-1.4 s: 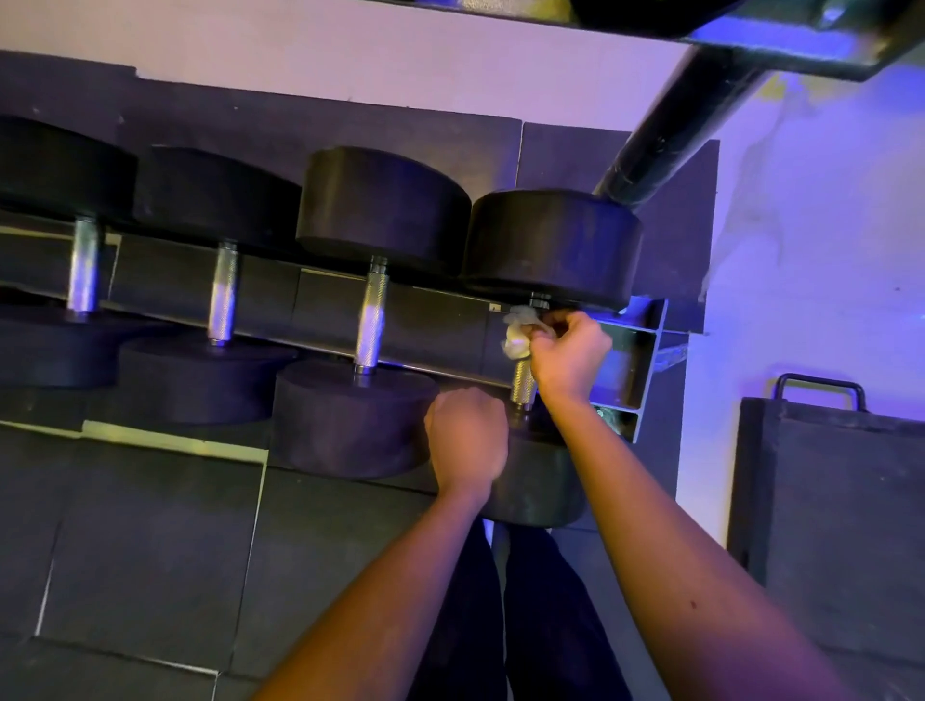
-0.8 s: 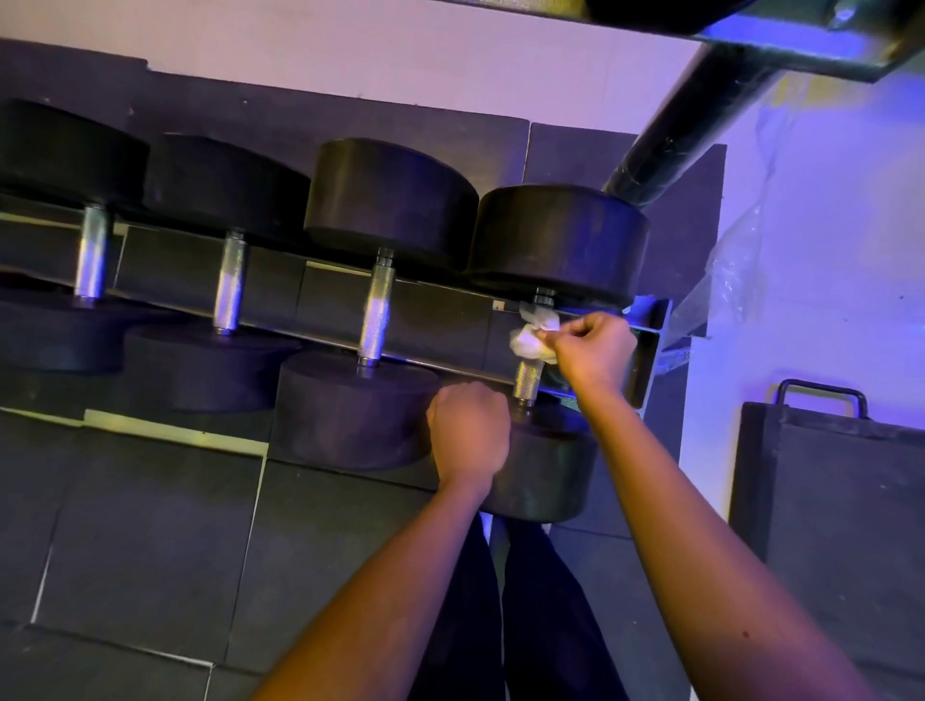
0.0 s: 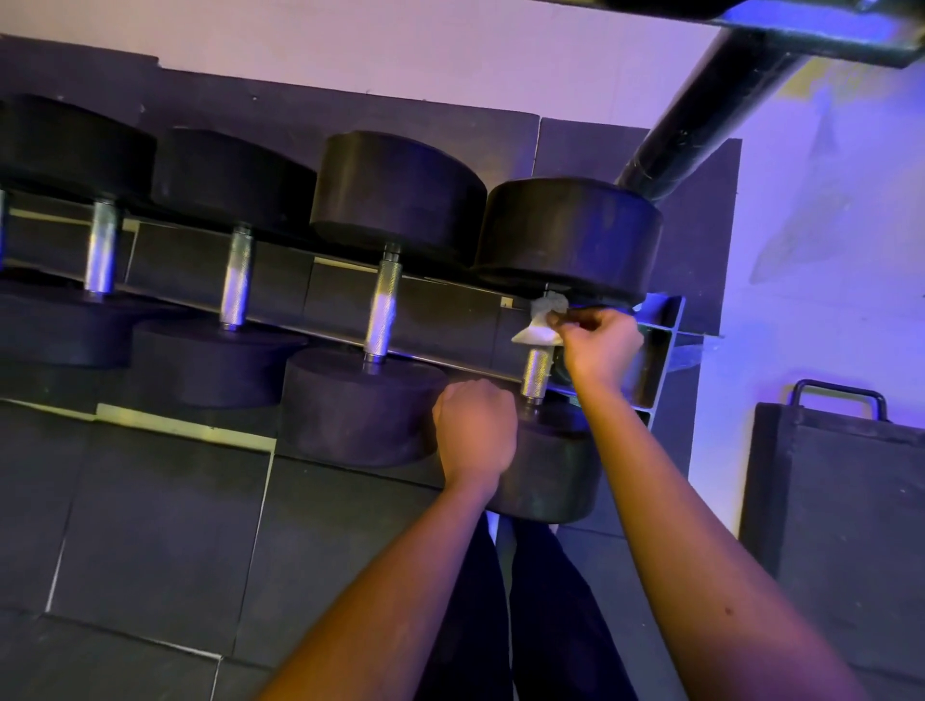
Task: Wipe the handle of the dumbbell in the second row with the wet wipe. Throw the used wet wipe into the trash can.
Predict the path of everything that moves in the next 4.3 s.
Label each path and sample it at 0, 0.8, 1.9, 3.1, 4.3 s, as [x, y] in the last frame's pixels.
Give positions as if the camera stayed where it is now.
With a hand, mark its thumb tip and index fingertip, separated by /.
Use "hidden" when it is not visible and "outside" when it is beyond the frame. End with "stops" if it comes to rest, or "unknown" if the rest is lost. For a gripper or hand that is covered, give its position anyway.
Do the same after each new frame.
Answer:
white wet wipe: [542, 324] [574, 386] hidden hidden hidden
left hand: [498, 391]/[509, 405] [538, 379]/[545, 388] unknown
right hand: [561, 318]/[568, 315] [582, 399]/[606, 398] unknown

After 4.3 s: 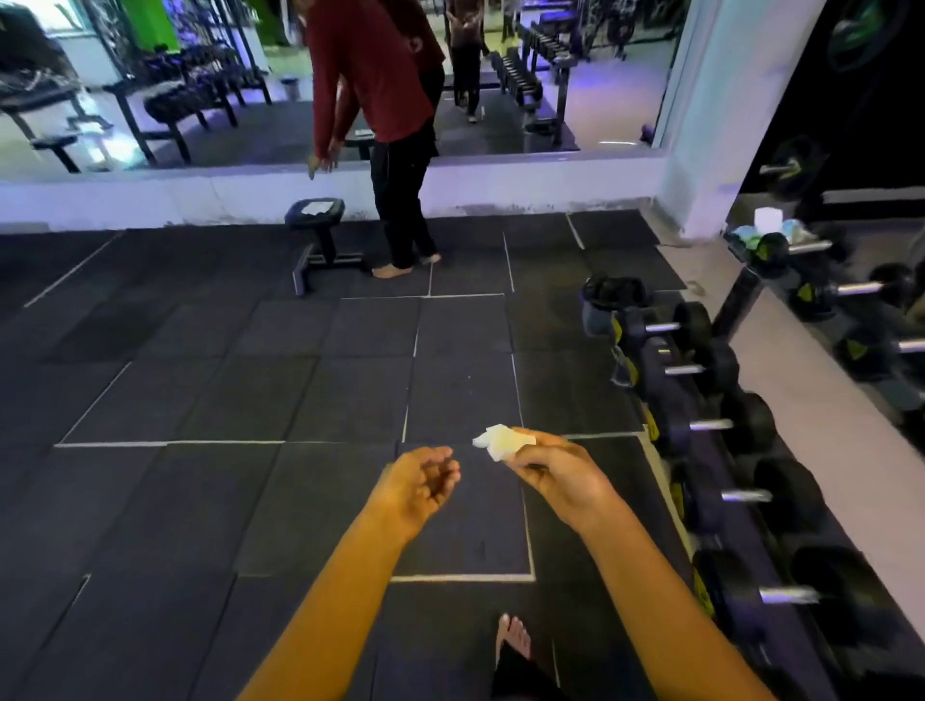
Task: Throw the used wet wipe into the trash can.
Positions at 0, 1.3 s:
white wet wipe: [502, 441] [590, 175]
left hand: [443, 460]/[455, 459] [568, 176]/[571, 176]
right hand: [511, 463]/[500, 437] [592, 177]/[594, 176]

